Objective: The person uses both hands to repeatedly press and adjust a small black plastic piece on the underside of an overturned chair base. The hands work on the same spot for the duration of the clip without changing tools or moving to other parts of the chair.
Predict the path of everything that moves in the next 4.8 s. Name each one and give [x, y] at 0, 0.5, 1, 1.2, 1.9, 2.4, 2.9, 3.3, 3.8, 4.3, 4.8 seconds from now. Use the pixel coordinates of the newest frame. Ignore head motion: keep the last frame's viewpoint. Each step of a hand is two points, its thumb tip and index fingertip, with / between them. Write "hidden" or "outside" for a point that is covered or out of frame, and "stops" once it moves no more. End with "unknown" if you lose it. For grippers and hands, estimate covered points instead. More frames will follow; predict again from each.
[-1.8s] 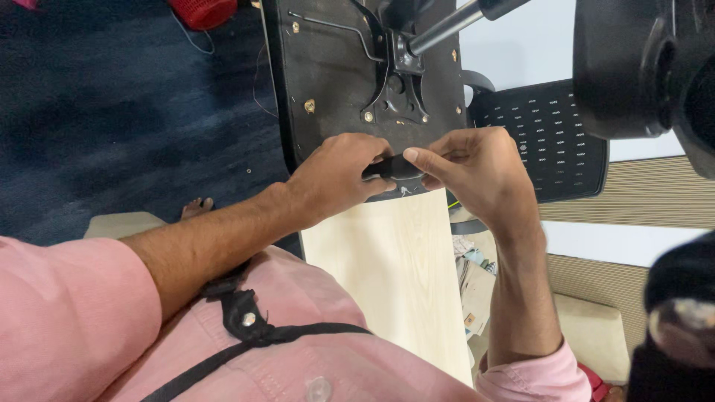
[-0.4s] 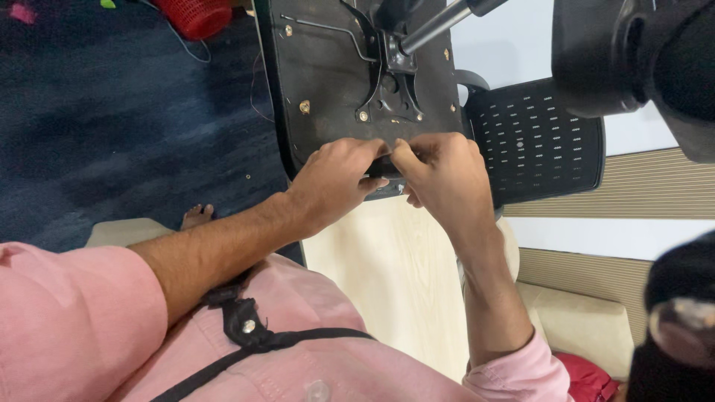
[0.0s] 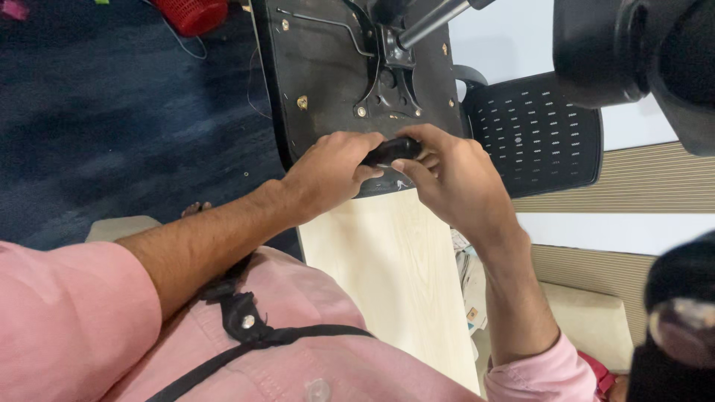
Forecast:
black-handled screwdriver: [385, 153] [381, 164] [377, 166] [376, 167] [384, 167] [379, 158] [377, 159] [372, 158] [378, 152] [378, 157] [380, 162]
left hand: [381, 172]/[376, 157] [384, 178]/[381, 157] [380, 182]/[373, 169] [381, 180]/[379, 165] [382, 191]/[364, 163] [377, 181]/[368, 155] [377, 176]/[372, 152] [382, 172]/[377, 153] [377, 172]/[370, 156] [380, 179]/[376, 159] [379, 180]/[378, 163]
right hand: [393, 160]/[399, 133] [396, 148]/[401, 147] [390, 148]/[414, 190] [384, 153]/[404, 180] [389, 178]/[394, 152] [402, 173]/[401, 140] [397, 150]/[410, 144] [381, 145]/[390, 114] [401, 144]/[404, 127] [394, 156]/[410, 129] [398, 158]/[415, 149]

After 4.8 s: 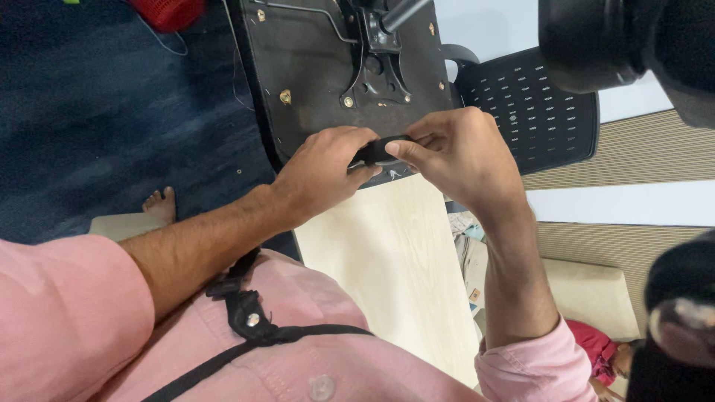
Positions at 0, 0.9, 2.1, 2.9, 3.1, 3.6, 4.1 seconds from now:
left hand: [377, 170]/[375, 153] [380, 168]/[375, 148] [377, 159]/[376, 140] [374, 161]/[373, 144] [370, 160]/[370, 148] [366, 157]/[370, 140] [368, 157]/[366, 140]
right hand: [395, 147]/[413, 136] [407, 157]/[407, 130] [385, 155]/[383, 117] [385, 133]/[406, 165] [386, 146]/[402, 154] [395, 152]/[407, 117] [385, 152]/[371, 127]

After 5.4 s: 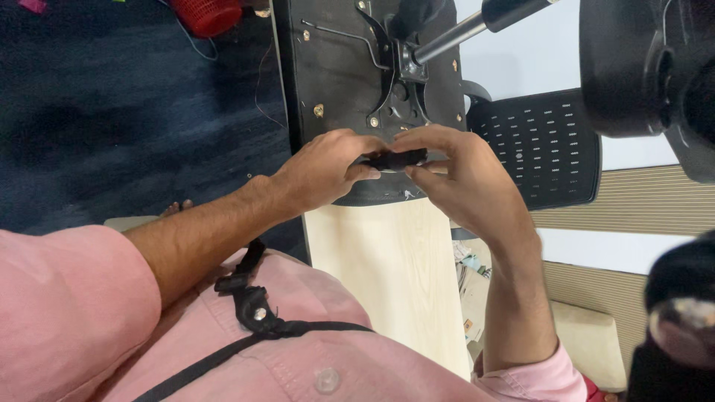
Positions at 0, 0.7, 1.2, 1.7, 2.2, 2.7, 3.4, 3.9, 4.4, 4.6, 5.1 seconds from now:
black-handled screwdriver: [389, 161] [385, 165] [378, 161] [374, 153] [374, 154] [382, 165] [387, 158] [380, 155] [389, 161] [386, 159] [388, 164]
left hand: [384, 177]/[393, 155] [383, 182]/[390, 150] [378, 187]/[366, 158] [380, 182]/[379, 152] [376, 183]/[362, 155] [382, 192]/[377, 166] [387, 178]/[386, 149] [376, 183]/[365, 156] [389, 186]/[383, 150] [388, 177]/[385, 156] [387, 177]/[391, 164]
right hand: [391, 160]/[383, 133] [389, 162]/[390, 139] [387, 146]/[398, 148] [385, 163]/[379, 137] [381, 151]/[399, 145] [389, 153]/[399, 123] [393, 162]/[374, 130] [398, 163]/[407, 143] [412, 171]/[382, 149] [412, 169]/[386, 140] [409, 149]/[416, 144]

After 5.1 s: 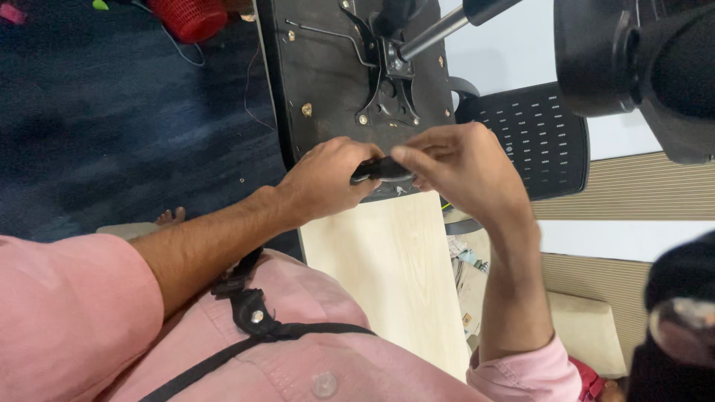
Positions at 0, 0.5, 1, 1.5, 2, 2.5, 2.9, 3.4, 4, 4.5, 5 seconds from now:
left hand: [379, 181]/[383, 168] [377, 177]/[380, 160] [378, 181]/[382, 161] [377, 177]/[382, 157] [372, 178]/[375, 159] [373, 177]/[376, 161] [371, 183]/[373, 168] [367, 183]/[367, 174] [372, 186]/[375, 167] stops
right hand: [400, 154]/[407, 148] [409, 145]/[412, 147] [392, 155]/[401, 135] [384, 169]/[385, 140] [392, 172]/[390, 142] [393, 158]/[407, 150] [399, 164]/[399, 153] [407, 184]/[386, 158] [392, 177]/[385, 147] [395, 169]/[391, 142] [401, 171]/[394, 146]

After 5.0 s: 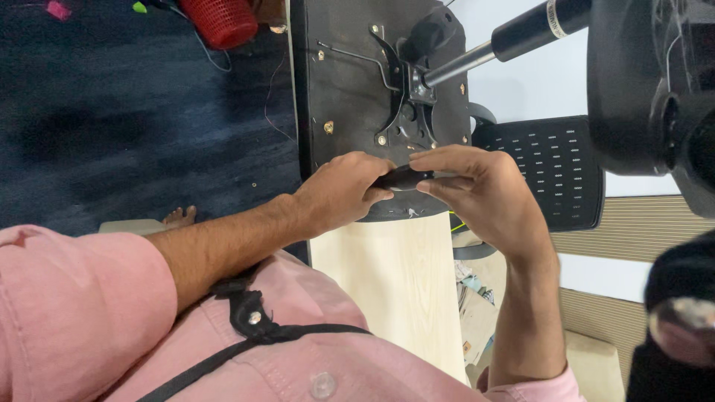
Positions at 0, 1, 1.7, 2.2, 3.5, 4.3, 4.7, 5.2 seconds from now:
left hand: [390, 196]/[392, 183] [399, 195]/[396, 181] [396, 195]/[397, 185] [396, 194]/[406, 170] [386, 190]/[387, 177] [383, 198]/[392, 183] [386, 197]/[389, 178] [385, 199]/[373, 175]
right hand: [418, 186]/[413, 161] [412, 189]/[416, 155] [418, 177]/[426, 177] [398, 185]/[404, 155] [408, 195]/[403, 157] [417, 183]/[407, 166] [396, 187]/[414, 177] [402, 174]/[414, 166]

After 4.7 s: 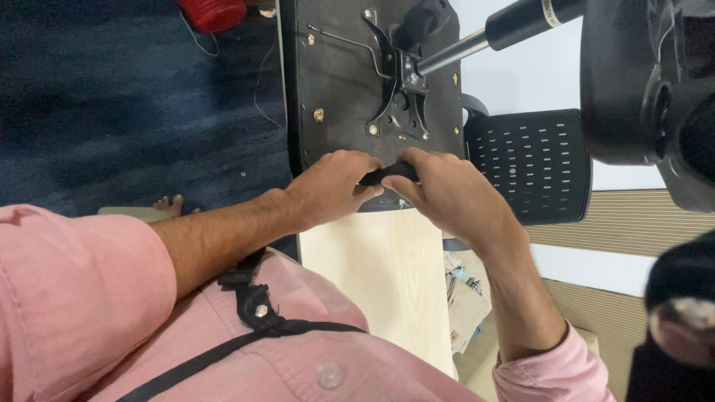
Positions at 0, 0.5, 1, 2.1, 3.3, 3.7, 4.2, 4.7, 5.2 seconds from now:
black-handled screwdriver: [383, 174] [385, 174] [381, 163] [393, 165] [400, 165] [399, 166] [401, 169] [400, 171] [398, 174]
left hand: [382, 191]/[384, 172] [381, 193]/[369, 169] [380, 191]/[366, 168] [380, 187]/[379, 166] [383, 177]/[391, 163] [389, 185]/[394, 163] [392, 190]/[391, 164] [388, 188]/[391, 167] [389, 197]/[389, 174]
right hand: [392, 181]/[409, 171] [398, 168]/[410, 161] [393, 166]/[407, 144] [403, 178]/[414, 150] [410, 174]/[401, 147] [410, 176]/[410, 148] [404, 175]/[398, 151] [414, 179]/[397, 151] [407, 182]/[409, 153]

